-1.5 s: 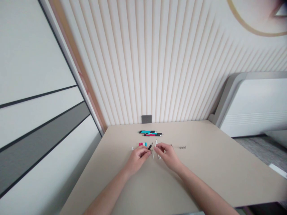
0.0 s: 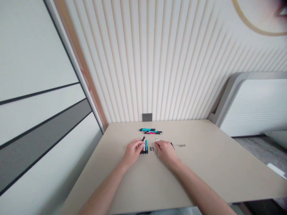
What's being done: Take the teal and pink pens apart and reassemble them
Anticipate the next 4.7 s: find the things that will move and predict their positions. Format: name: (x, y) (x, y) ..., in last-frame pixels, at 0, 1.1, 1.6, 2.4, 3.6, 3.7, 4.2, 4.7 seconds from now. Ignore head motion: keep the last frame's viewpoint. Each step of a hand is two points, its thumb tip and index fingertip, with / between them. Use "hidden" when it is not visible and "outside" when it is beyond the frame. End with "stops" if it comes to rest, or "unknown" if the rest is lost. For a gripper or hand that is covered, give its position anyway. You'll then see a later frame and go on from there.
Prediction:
black pen grip: (143, 139) (149, 147) (150, 148) (150, 150) (149, 147) stops
silver pen tip: hidden (154, 147) hidden hidden (166, 138) (175, 137) (185, 142) (185, 144)
left hand: (144, 144)/(146, 145) (145, 148)/(147, 148) (147, 150)/(148, 150) (147, 151)/(148, 151) (146, 148)/(147, 149) stops
right hand: (156, 144)/(154, 146) (155, 146)/(154, 153) (156, 147)/(156, 154) (156, 148)/(157, 156) (169, 140)/(166, 140) (178, 139)/(175, 138) (189, 145)/(186, 142) (189, 146)/(185, 140)

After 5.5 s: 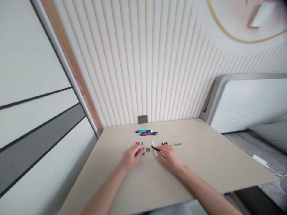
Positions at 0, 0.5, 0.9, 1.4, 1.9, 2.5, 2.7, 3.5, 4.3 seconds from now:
black pen grip: (155, 149) (170, 145) stops
teal pen barrel: (147, 133) (147, 133) (147, 133) (147, 133) (147, 133) (147, 134) (146, 137) (143, 147) (143, 146)
black pen grip: (155, 133) (155, 133) (155, 133) (155, 133) (155, 133) (156, 133) (154, 137) (150, 146) (151, 145)
left hand: (143, 152)/(145, 149) (143, 152)/(144, 153) (142, 153)/(144, 153) (135, 147)/(137, 148) (128, 143)/(129, 145) (128, 145)/(129, 146) (129, 146)/(130, 141) (135, 150)/(137, 147) (134, 149)/(136, 147)
right hand: (159, 152)/(156, 150) (171, 148)/(170, 147) (171, 148)/(169, 147) (171, 148)/(168, 146) (163, 135)/(159, 133) (160, 131)/(159, 133) (159, 136)/(157, 136) (156, 145)/(153, 144) (156, 142)/(154, 147)

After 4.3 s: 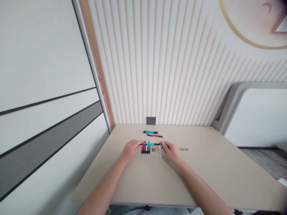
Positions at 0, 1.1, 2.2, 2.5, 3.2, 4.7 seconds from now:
silver pen tip: (161, 144) (162, 143) (161, 144) (164, 140) (193, 146) hidden
right hand: (162, 142)/(160, 147) (162, 144)/(160, 143) (163, 143)/(160, 143) (166, 141)/(164, 141) (196, 151)/(192, 146) (173, 143)/(170, 142)

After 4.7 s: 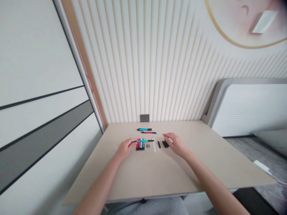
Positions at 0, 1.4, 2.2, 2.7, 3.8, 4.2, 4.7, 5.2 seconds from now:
teal pen barrel: (143, 141) (144, 143) (145, 143) (144, 142) (144, 144) (139, 138) (139, 139) (142, 149)
black pen grip: (151, 140) (151, 143) (152, 143) (152, 141) (153, 144) (158, 143) (150, 156) (150, 156)
white ink refill: hidden hidden hidden hidden hidden (150, 139) (142, 160) (143, 161)
left hand: (136, 142)/(138, 141) (135, 145)/(139, 142) (137, 146)/(141, 144) (135, 144)/(139, 142) (136, 145)/(139, 143) (132, 140)/(134, 139) (134, 142)/(135, 141) (139, 149)/(139, 149)
right hand: (166, 138)/(163, 137) (154, 142)/(154, 146) (154, 143)/(154, 145) (152, 143)/(152, 142) (151, 146)/(149, 143) (155, 143)/(154, 144) (147, 157)/(147, 157) (147, 152)/(144, 149)

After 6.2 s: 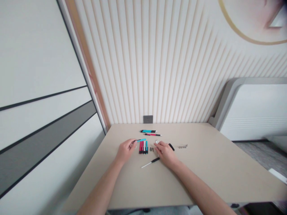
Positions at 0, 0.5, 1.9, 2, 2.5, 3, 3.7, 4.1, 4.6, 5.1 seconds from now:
teal pen barrel: (141, 140) (131, 136) (146, 142) (150, 139) (149, 141) (150, 145) (147, 149) (148, 151) (148, 148) (148, 146)
small white clicker piece: (154, 144) (140, 144) hidden hidden hidden hidden hidden hidden hidden hidden
left hand: (136, 143)/(137, 142) (128, 138)/(128, 139) (138, 146)/(139, 142) (136, 144)/(139, 141) (145, 156)/(148, 151) (145, 155)/(149, 153) (145, 153)/(147, 153) (145, 154)/(148, 153) (149, 158)/(150, 153) (149, 155)/(149, 154)
right hand: (156, 148)/(153, 146) (142, 147)/(141, 148) (147, 145)/(146, 142) (150, 142)/(150, 137) (153, 142)/(151, 141) (153, 144)/(148, 142) (150, 147)/(144, 146) (150, 148)/(146, 148) (152, 151)/(149, 151) (152, 151)/(150, 150)

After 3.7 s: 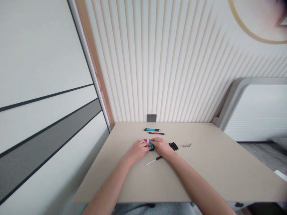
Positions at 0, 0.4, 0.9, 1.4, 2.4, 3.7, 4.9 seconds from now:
black pen grip: (159, 158) (159, 158) (159, 158) (159, 158) (159, 158) (165, 147) (157, 153)
white ink refill: (151, 162) (151, 162) (151, 162) (151, 162) (151, 162) (155, 147) (157, 142)
left hand: (149, 151)/(152, 150) (149, 151)/(152, 151) (154, 155)/(155, 151) (153, 153)/(154, 152) (153, 152)/(154, 151) (150, 147)/(151, 148) (155, 147)/(154, 149)
right hand: (154, 145)/(149, 144) (154, 146)/(150, 145) (157, 149)/(153, 149) (157, 149)/(154, 148) (157, 148)/(154, 148) (166, 150)/(162, 148) (159, 147)/(157, 148)

